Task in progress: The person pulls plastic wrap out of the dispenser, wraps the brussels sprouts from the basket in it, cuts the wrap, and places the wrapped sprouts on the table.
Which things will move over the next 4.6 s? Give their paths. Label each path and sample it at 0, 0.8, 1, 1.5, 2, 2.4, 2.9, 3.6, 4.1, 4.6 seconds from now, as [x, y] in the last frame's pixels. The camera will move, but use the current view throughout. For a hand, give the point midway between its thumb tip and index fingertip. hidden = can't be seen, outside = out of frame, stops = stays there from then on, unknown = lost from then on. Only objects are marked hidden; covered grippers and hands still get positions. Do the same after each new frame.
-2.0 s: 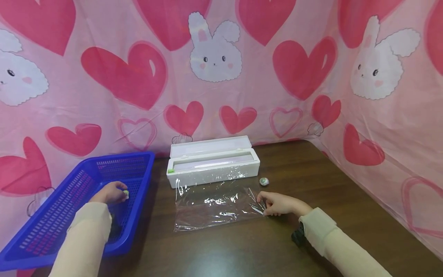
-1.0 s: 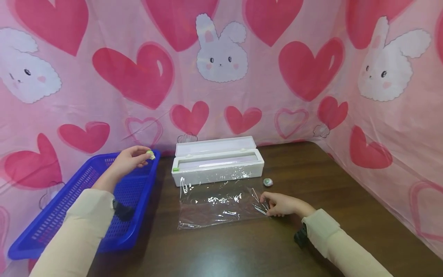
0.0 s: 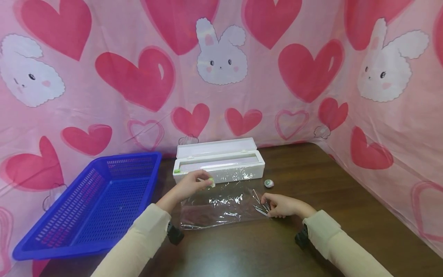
pale green brussels sprout: [211, 182] [229, 203] stops
left hand: [212, 182] [230, 204] [229, 207] [229, 208] [224, 203] [214, 211] [197, 224] [181, 231] [183, 221] [183, 215]
right hand: [266, 212] [266, 212] [265, 212] [265, 212] [266, 211] [268, 211] [270, 218] [271, 220] [270, 211] [268, 202]

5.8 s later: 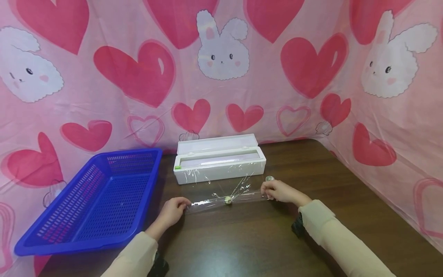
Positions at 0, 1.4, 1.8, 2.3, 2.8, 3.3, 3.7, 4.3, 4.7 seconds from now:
pale green brussels sprout: [228, 200] [228, 200] [228, 200] [228, 199] [227, 195] [228, 192] stops
clear plastic wrap sheet: [225, 192] [226, 191] [228, 192] [226, 190] [225, 186] stops
left hand: [186, 207] [215, 203] [226, 205] [226, 203] [225, 196] stops
right hand: [266, 195] [254, 186] [238, 198] [231, 202] [230, 195] stops

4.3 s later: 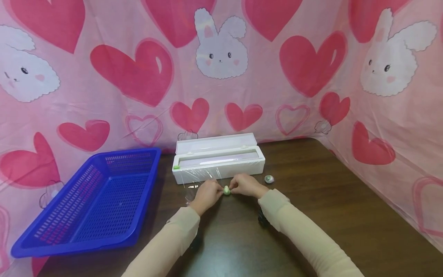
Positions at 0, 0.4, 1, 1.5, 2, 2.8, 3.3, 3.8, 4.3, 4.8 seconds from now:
clear plastic wrap sheet: [224, 184] [224, 184] [223, 184] [239, 184] stops
left hand: [223, 193] [223, 194] [222, 191] [211, 182] [199, 173] [179, 168] [174, 170] stops
right hand: [229, 193] [229, 194] [230, 192] [230, 183] [223, 175] [206, 170] [192, 168] [181, 166] [176, 168] [176, 167]

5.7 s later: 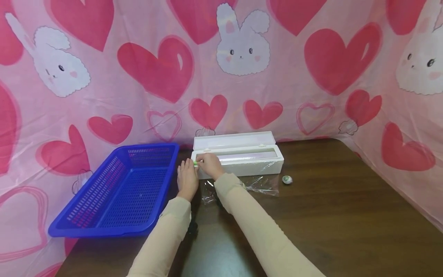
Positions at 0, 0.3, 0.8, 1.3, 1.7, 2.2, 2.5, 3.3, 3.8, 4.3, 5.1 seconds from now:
green cutter slider of the wrap dispenser: [195, 163] [196, 163] [196, 164] [199, 164] [228, 161] [236, 161] [239, 160] [250, 159] [256, 159] [259, 159] [271, 158]
right hand: [196, 163] [196, 163] [197, 164] [202, 163] [227, 162] [237, 161] [240, 161] [250, 160] [259, 160] [261, 160] [273, 159]

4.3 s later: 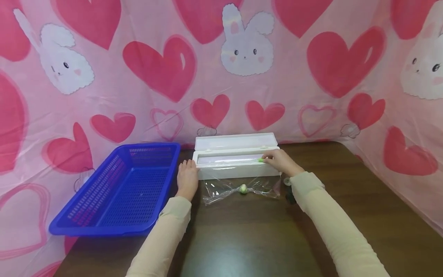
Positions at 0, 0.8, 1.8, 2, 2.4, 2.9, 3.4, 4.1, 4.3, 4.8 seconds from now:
green cutter slider of the wrap dispenser: [261, 160] [273, 159] [282, 158] stops
right hand: [263, 161] [275, 160] [279, 156] [276, 158] [275, 162] [277, 163] [278, 162] [279, 162] [278, 161] [273, 162]

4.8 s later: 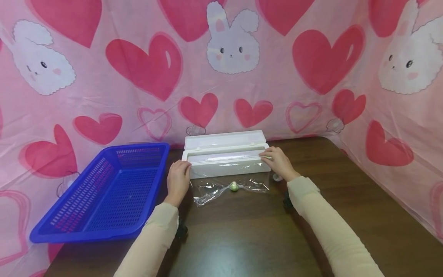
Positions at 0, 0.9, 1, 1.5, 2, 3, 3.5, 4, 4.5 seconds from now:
left hand: [189, 166] [192, 171] [193, 172] [194, 181] [191, 187] [196, 200] [199, 196] [220, 185] [231, 185]
right hand: [261, 158] [265, 163] [265, 164] [268, 173] [271, 180] [270, 194] [266, 183] [250, 177] [237, 184]

